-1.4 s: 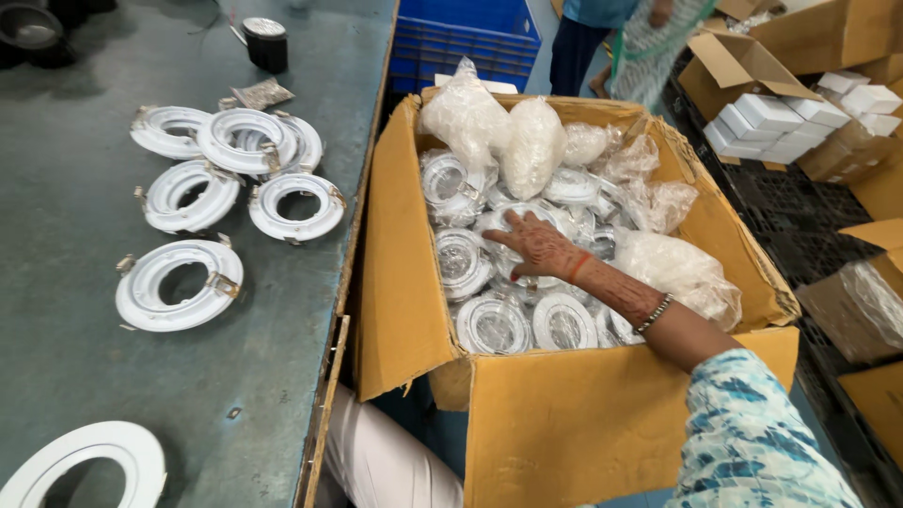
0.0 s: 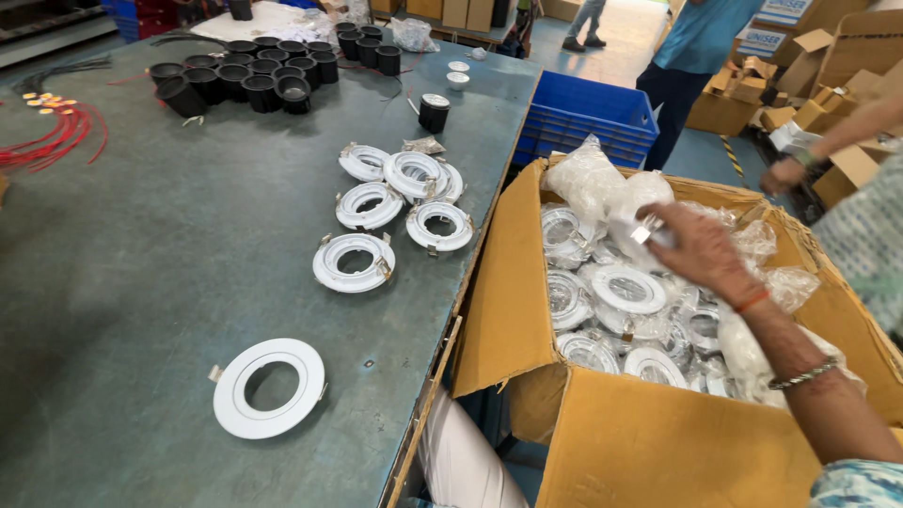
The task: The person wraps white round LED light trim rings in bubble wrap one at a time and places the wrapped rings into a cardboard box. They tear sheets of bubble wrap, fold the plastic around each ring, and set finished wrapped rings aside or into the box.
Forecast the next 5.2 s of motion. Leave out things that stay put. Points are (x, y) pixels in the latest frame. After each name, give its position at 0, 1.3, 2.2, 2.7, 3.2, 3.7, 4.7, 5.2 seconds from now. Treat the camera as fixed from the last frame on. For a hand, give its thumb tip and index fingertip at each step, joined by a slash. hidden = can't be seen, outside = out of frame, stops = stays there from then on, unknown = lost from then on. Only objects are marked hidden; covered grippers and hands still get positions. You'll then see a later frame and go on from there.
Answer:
white trim ring: (642, 237) outside outside outside outside outside outside outside
clear plastic bag: (638, 234) outside outside outside outside outside outside outside
left hand: (256, 497)/(257, 481) outside outside outside outside outside outside outside
right hand: (644, 243)/(637, 219) (158, 491)/(155, 475) (162, 495)/(154, 476) (170, 486)/(160, 470) (152, 471)/(137, 475) (149, 482)/(143, 468) outside (199, 503)/(144, 503)

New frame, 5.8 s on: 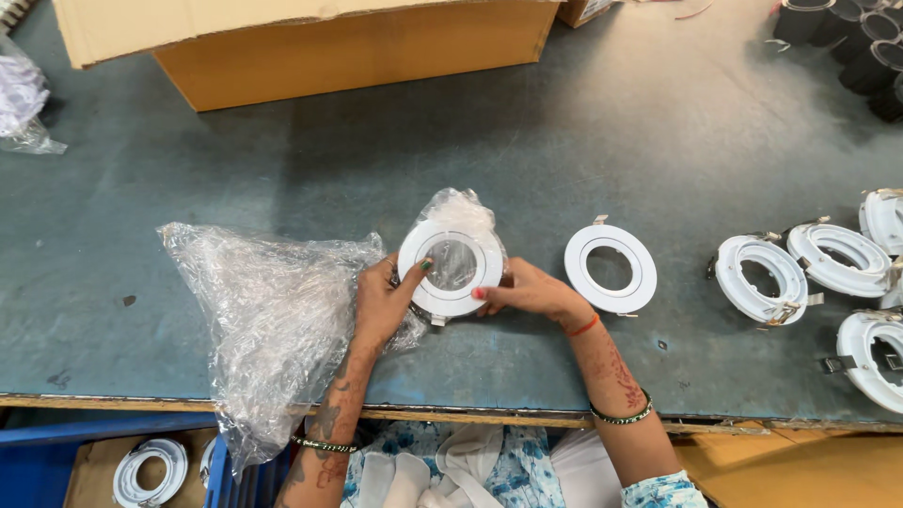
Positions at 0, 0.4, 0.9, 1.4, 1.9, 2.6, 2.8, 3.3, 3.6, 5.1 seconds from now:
white trim ring: (450, 265) (462, 297) (461, 276) (450, 274) (431, 272) (403, 261) (405, 261) (395, 260) (400, 258) (409, 265)
clear plastic bag: (451, 247) (465, 286) (460, 267) (450, 260) (431, 258) (433, 253) (434, 252) (424, 248) (426, 244) (435, 250)
left hand: (424, 263)/(421, 257) (433, 276)/(428, 275) (434, 282)/(414, 282) (442, 277)/(418, 260) (394, 252)/(397, 264) (343, 250)/(376, 249) (345, 250)/(376, 250) (334, 248)/(366, 241) (353, 249)/(367, 248) (351, 249)/(377, 256)
right hand: (473, 291)/(468, 279) (487, 264)/(488, 232) (513, 251)/(522, 230) (485, 249)/(505, 235) (496, 242)/(504, 238) (528, 221)/(533, 237) (531, 221)/(532, 232) (520, 226)/(525, 237) (523, 223)/(519, 237) (535, 224)/(532, 220)

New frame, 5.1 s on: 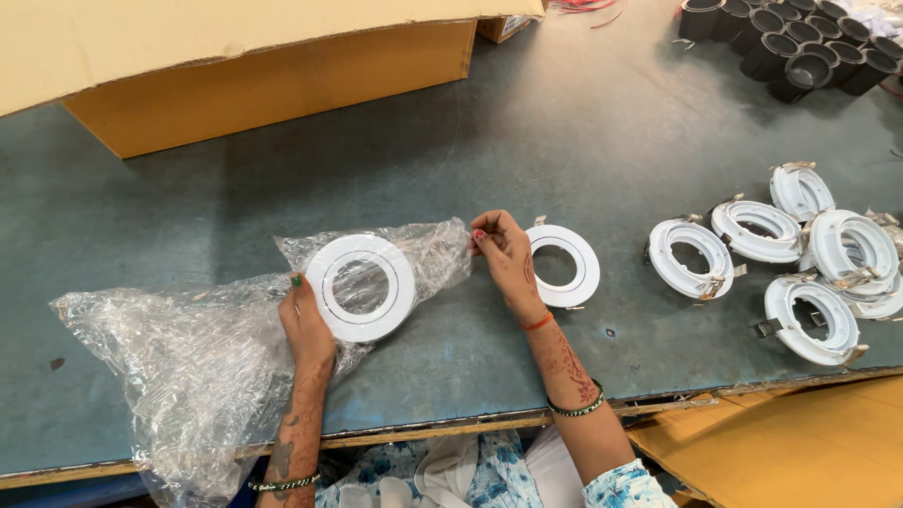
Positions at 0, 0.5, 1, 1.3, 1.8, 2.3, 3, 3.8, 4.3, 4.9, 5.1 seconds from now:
white trim ring: (360, 286) (363, 288) (350, 282) (352, 283) (355, 285) (361, 291) (382, 304) (395, 289) (399, 289) (410, 282) (419, 276)
clear plastic bag: (384, 268) (384, 271) (376, 263) (376, 266) (375, 268) (383, 274) (400, 281) (410, 269) (411, 270) (408, 270) (373, 269)
left hand: (297, 278)/(327, 282) (302, 277)/(331, 282) (283, 278)/(320, 276) (289, 276)/(325, 279) (295, 275)/(325, 279) (301, 278)/(332, 286) (329, 280)/(330, 287) (349, 283)/(335, 293) (332, 279)/(335, 290) (338, 280)/(333, 303) (294, 281)/(305, 293)
right hand: (478, 231)/(474, 227) (461, 241)/(454, 239) (425, 280)/(430, 232) (434, 278)/(440, 257) (449, 282)/(419, 257) (433, 272)/(425, 264) (414, 303)/(405, 261) (418, 282)/(416, 258) (426, 275)/(425, 246) (434, 269)/(436, 242) (442, 262)/(436, 239)

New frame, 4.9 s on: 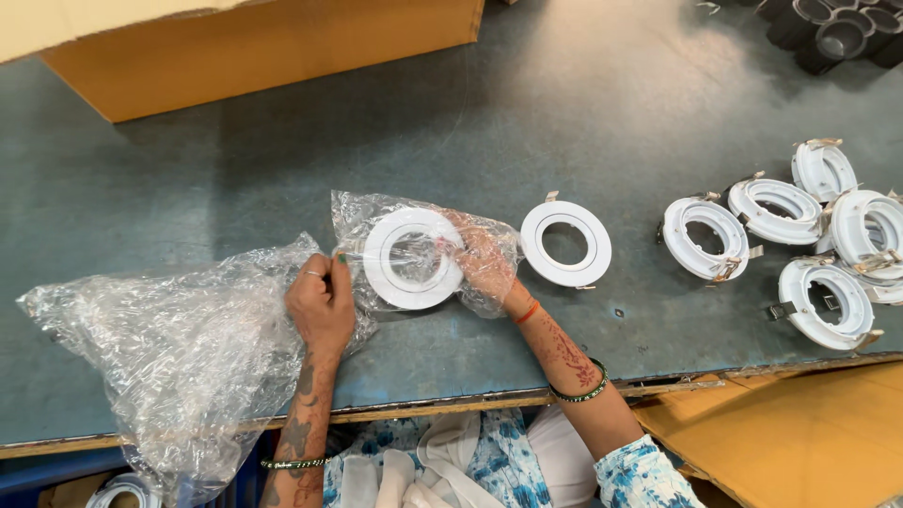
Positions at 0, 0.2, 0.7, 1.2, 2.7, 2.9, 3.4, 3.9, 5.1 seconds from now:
white trim ring: (413, 258) (423, 253) (488, 198) (463, 220) (575, 242) (573, 243) (642, 218) (789, 249) (784, 252)
white trim ring: (564, 243) (564, 243) (564, 243) (564, 243) (577, 249) (572, 247) (630, 223) hidden hidden
clear plastic bag: (412, 246) (375, 245) (331, 226) (375, 241) (392, 240) (395, 241) stops
left hand: (340, 256)/(335, 279) (295, 255)/(306, 267) (285, 268)/(286, 279) (361, 275)/(366, 262) (357, 270)/(364, 260) (355, 271)/(362, 258) (345, 271)/(357, 260) (341, 271)/(354, 259) (346, 279)/(340, 239)
right hand: (438, 245)/(441, 217) (447, 239)/(441, 214) (525, 191)/(526, 178) (508, 198)/(494, 180) (526, 232)/(550, 212) (527, 256)/(550, 201) (607, 262)/(604, 198) (727, 255)/(747, 205) outside

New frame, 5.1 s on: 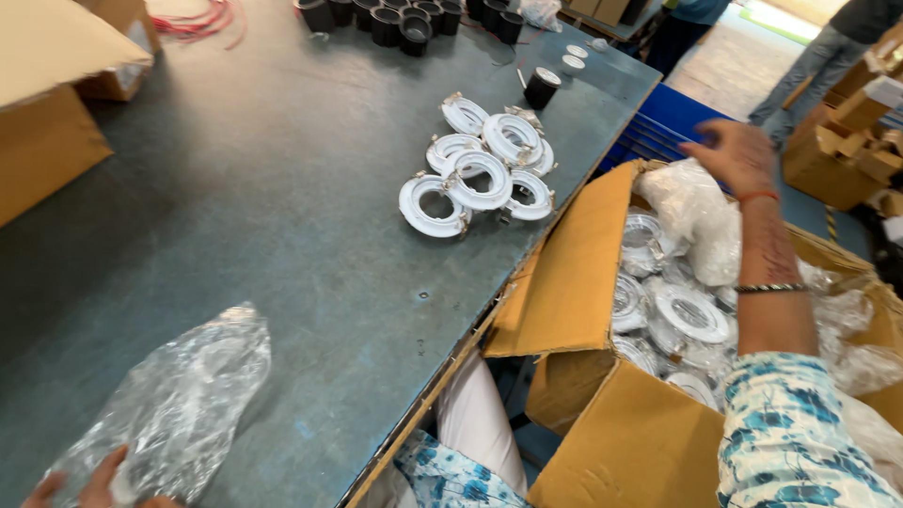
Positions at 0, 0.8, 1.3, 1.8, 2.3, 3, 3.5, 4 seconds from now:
white trim ring: (691, 313) (694, 313) (694, 273) (395, 276) (208, 416) (230, 412) (237, 417) (262, 418)
clear plastic bag: (176, 402) hidden hidden (96, 430) (13, 448) stops
clear plastic bag: (689, 317) (693, 318) (694, 276) (386, 280) (226, 427) (250, 417) (246, 423) (256, 414)
right hand: (680, 148)/(698, 132) (687, 325)/(715, 317) (688, 282)/(707, 270) (423, 278)/(407, 249) (183, 362)/(176, 382) (226, 378)/(199, 369) (246, 359)/(250, 354) (209, 370)/(192, 347)

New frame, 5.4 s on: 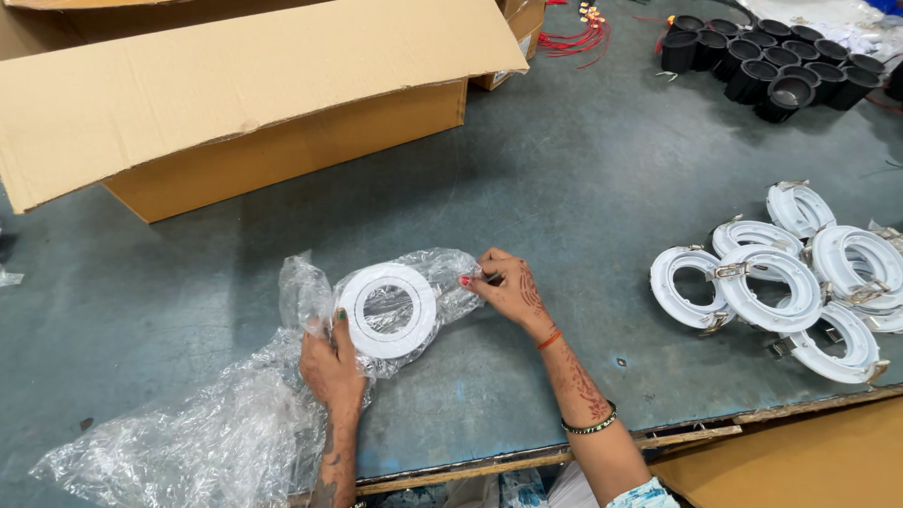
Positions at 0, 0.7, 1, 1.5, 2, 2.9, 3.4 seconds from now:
white trim ring: (387, 309) (404, 323) stops
clear plastic bag: (412, 299) (422, 318) (439, 309) stops
right hand: (465, 282)/(475, 281) (467, 291)/(460, 268) (500, 251)/(496, 247) (579, 217)/(513, 208) (538, 226)/(502, 243) (495, 276)/(475, 219) (493, 273)/(493, 215)

